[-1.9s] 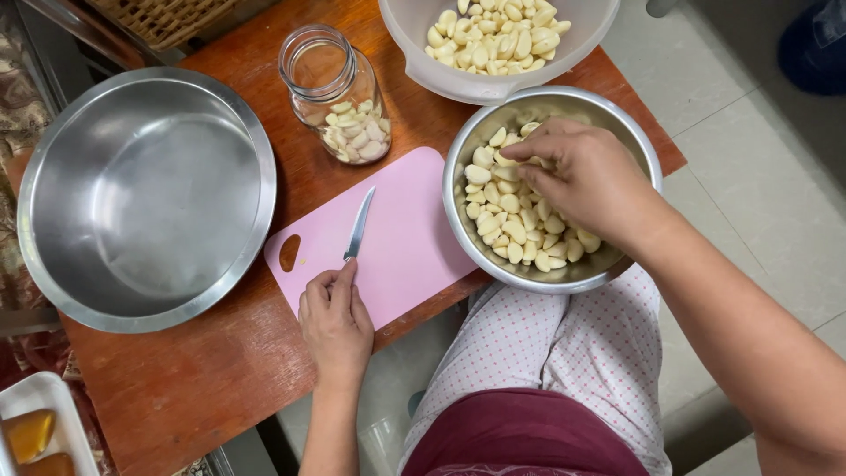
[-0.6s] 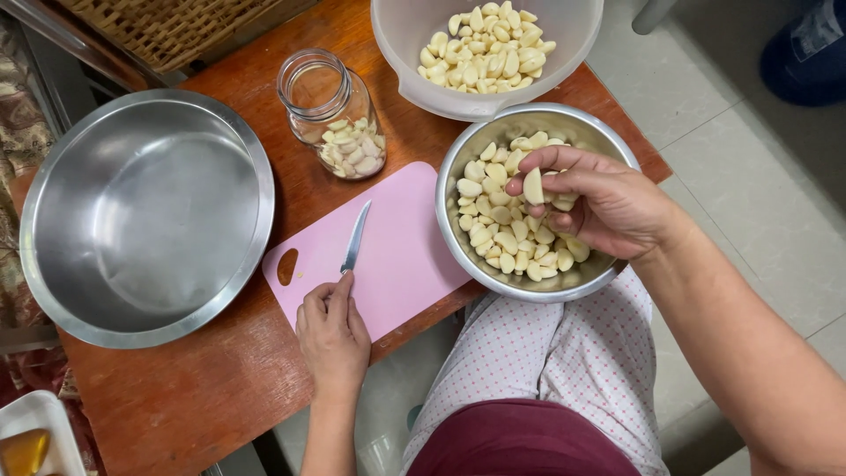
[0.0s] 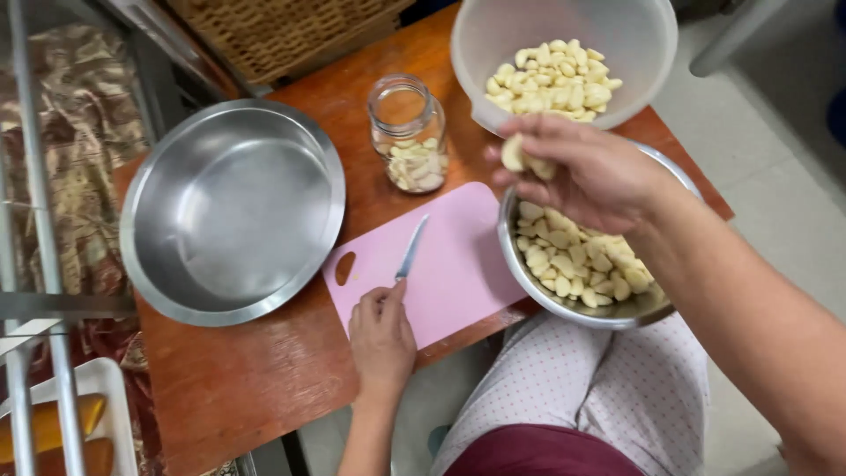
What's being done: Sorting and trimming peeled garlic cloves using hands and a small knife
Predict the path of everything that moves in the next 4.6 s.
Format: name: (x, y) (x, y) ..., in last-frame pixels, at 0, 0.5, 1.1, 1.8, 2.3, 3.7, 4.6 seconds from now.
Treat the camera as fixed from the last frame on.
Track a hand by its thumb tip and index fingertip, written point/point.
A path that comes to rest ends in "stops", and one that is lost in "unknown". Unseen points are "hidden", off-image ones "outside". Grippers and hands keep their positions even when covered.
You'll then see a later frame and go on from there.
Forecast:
peeled garlic clove: hidden hidden hidden hidden hidden (595, 238) (634, 191)
right hand: (527, 142)/(499, 135) (378, 84)/(364, 83) (535, 245)/(532, 226) (572, 209)/(550, 194) (575, 241)/(561, 230) (609, 241)/(586, 215) (634, 201)/(627, 168)

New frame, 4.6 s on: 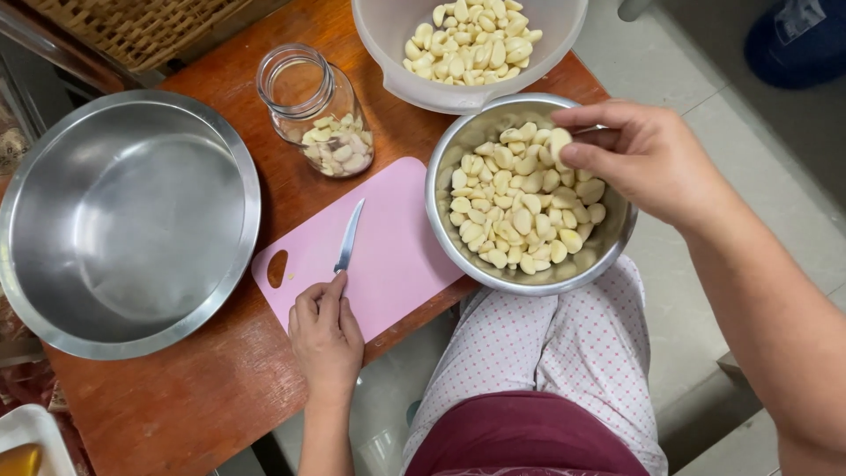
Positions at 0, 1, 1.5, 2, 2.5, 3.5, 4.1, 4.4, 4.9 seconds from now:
peeled garlic clove: hidden hidden hidden (514, 231) (547, 215) hidden hidden hidden hidden
right hand: (562, 157)/(552, 122) (495, 241)/(474, 229) (496, 256)/(478, 227) (529, 239)/(506, 212) (557, 227)/(537, 193) (516, 188)/(507, 151) (544, 224)/(544, 215) (537, 248)/(529, 233) (550, 210)/(534, 206)

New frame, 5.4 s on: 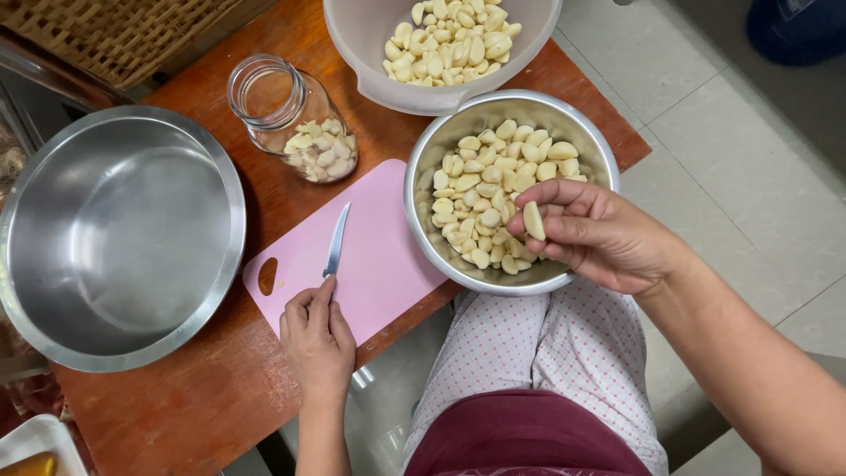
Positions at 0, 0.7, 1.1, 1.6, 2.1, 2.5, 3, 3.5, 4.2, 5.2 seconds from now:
small knife with dark green handle: (332, 262) (363, 278) (351, 309) (402, 303) (382, 311) (405, 316) (407, 303) (391, 326) (361, 318) (383, 316)
peeled garlic clove: (534, 221) (423, 309) (422, 294) (426, 299) (427, 294) (425, 296) (427, 302) (424, 301) (420, 314) (394, 287)
left hand: (329, 305)/(331, 281) (409, 325)/(407, 301) (381, 329)/(377, 322) (388, 326)/(384, 336) (393, 329)/(385, 327) (386, 326)/(388, 337) (383, 323)/(383, 334) (382, 334)/(381, 338) (364, 339)/(367, 343) (379, 379)/(375, 331)
right hand: (546, 230)/(522, 203) (435, 323)/(415, 278) (436, 299)/(426, 271) (435, 308)/(433, 282) (438, 304)/(436, 278) (442, 313)/(445, 288) (438, 315)/(442, 290) (437, 313)/(438, 286) (428, 322)/(424, 298) (398, 292)/(390, 284)

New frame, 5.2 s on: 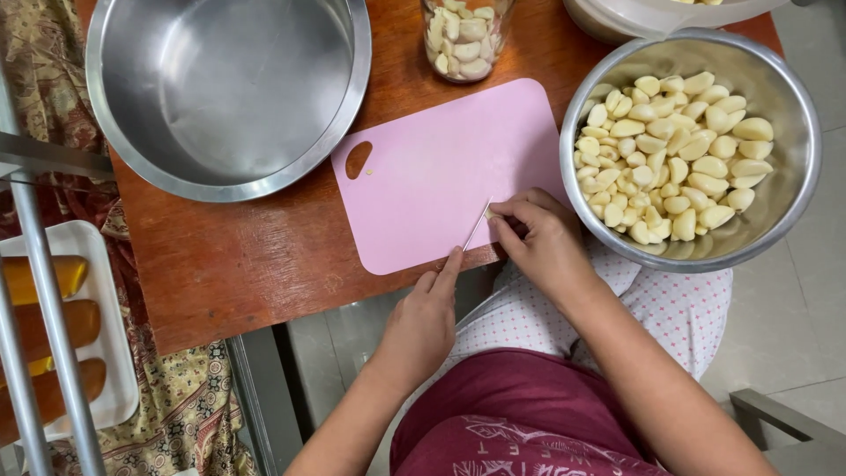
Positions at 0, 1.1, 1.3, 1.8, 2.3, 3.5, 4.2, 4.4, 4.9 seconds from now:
small knife with dark green handle: (469, 238) (377, 269) (402, 288) (430, 186) (421, 163) stops
peeled garlic clove: (492, 213) (501, 250) (547, 289) hidden hidden hidden hidden hidden hidden
left hand: (446, 298)/(457, 251) (370, 285)/(369, 244) (393, 299)/(395, 260) (437, 234)/(422, 183) (432, 206)/(415, 165) (433, 205)/(418, 169) stops
right hand: (494, 219)/(489, 208) (504, 253)/(492, 239) (541, 298)/(527, 301) (671, 221)/(650, 209) (646, 209)/(646, 209) (690, 229)/(689, 193) (733, 149)/(697, 122) (695, 223)/(671, 200) (693, 204)/(674, 180)

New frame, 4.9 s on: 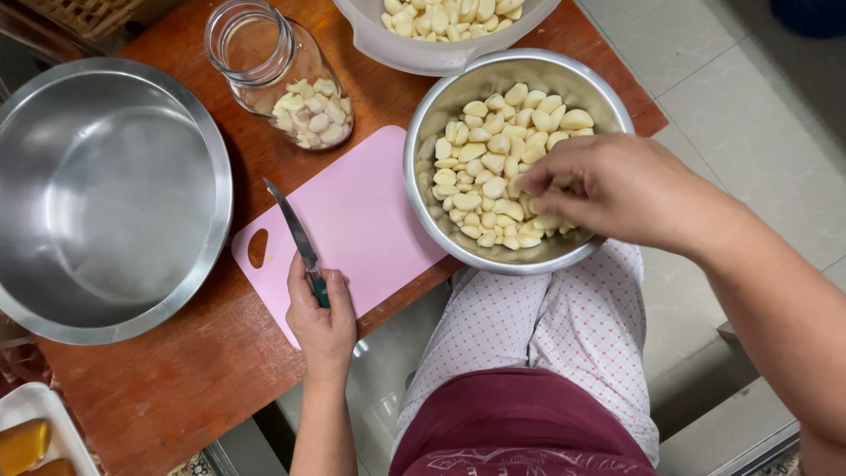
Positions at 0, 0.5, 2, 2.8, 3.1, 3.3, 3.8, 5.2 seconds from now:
small knife with dark green handle: (300, 243) (302, 242) (400, 249) (497, 286) (496, 279) (497, 280) (474, 263) (455, 280)
small peeled garlic clove: hidden hidden (542, 245) hidden hidden hidden (551, 267) (543, 272)
plump peeled garlic clove: hidden hidden (499, 245) (495, 265) (493, 262) (494, 261) (497, 266) (491, 276)
left hand: (330, 275)/(303, 249) (333, 275)/(305, 252) (397, 304)/(392, 255) (475, 322)/(475, 270) (469, 318)/(474, 270) (474, 318)/(475, 269) (455, 304)/(466, 255) (442, 320)/(451, 268)
right hand: (537, 209)/(518, 191) (559, 165)/(545, 146) (504, 262)/(486, 224) (505, 281)/(484, 244) (501, 278)/(486, 265) (502, 276)/(483, 243) (502, 279)/(493, 246) (497, 286)/(483, 260)

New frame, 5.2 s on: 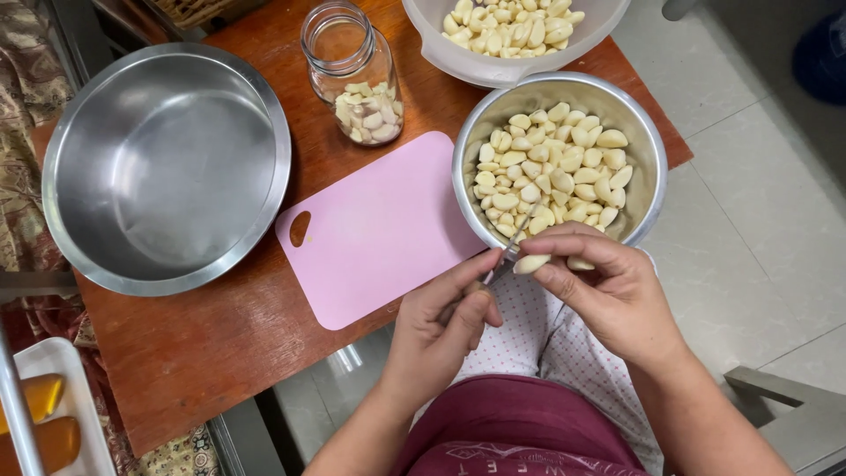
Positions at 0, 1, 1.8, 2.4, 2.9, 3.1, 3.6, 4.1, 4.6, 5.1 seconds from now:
small knife with dark green handle: (500, 262) (522, 281) (515, 288) (499, 283) (519, 271) (505, 262) (522, 274) (528, 279) (513, 278) (527, 282)
small peeled garlic clove: (580, 263) (574, 267) (579, 269) (580, 268) (581, 272) (583, 272) (583, 275) (586, 276) (584, 275) (593, 291)
left hand: (484, 296)/(496, 252) (505, 312)/(517, 259) (506, 313)/(512, 261) (496, 307)/(503, 260) (502, 305)/(511, 263) (491, 299)/(499, 258) (501, 306)/(513, 265) (511, 311)/(516, 262) (500, 309)/(501, 258) (514, 315)/(515, 260)
right hand: (536, 272)/(525, 249) (543, 275)/(533, 258) (535, 276)/(531, 239) (536, 279)/(542, 243) (533, 283)/(548, 258) (534, 280)/(540, 249) (535, 281)/(536, 255) (535, 277)/(560, 280) (531, 278)/(549, 261) (539, 275)/(553, 283)

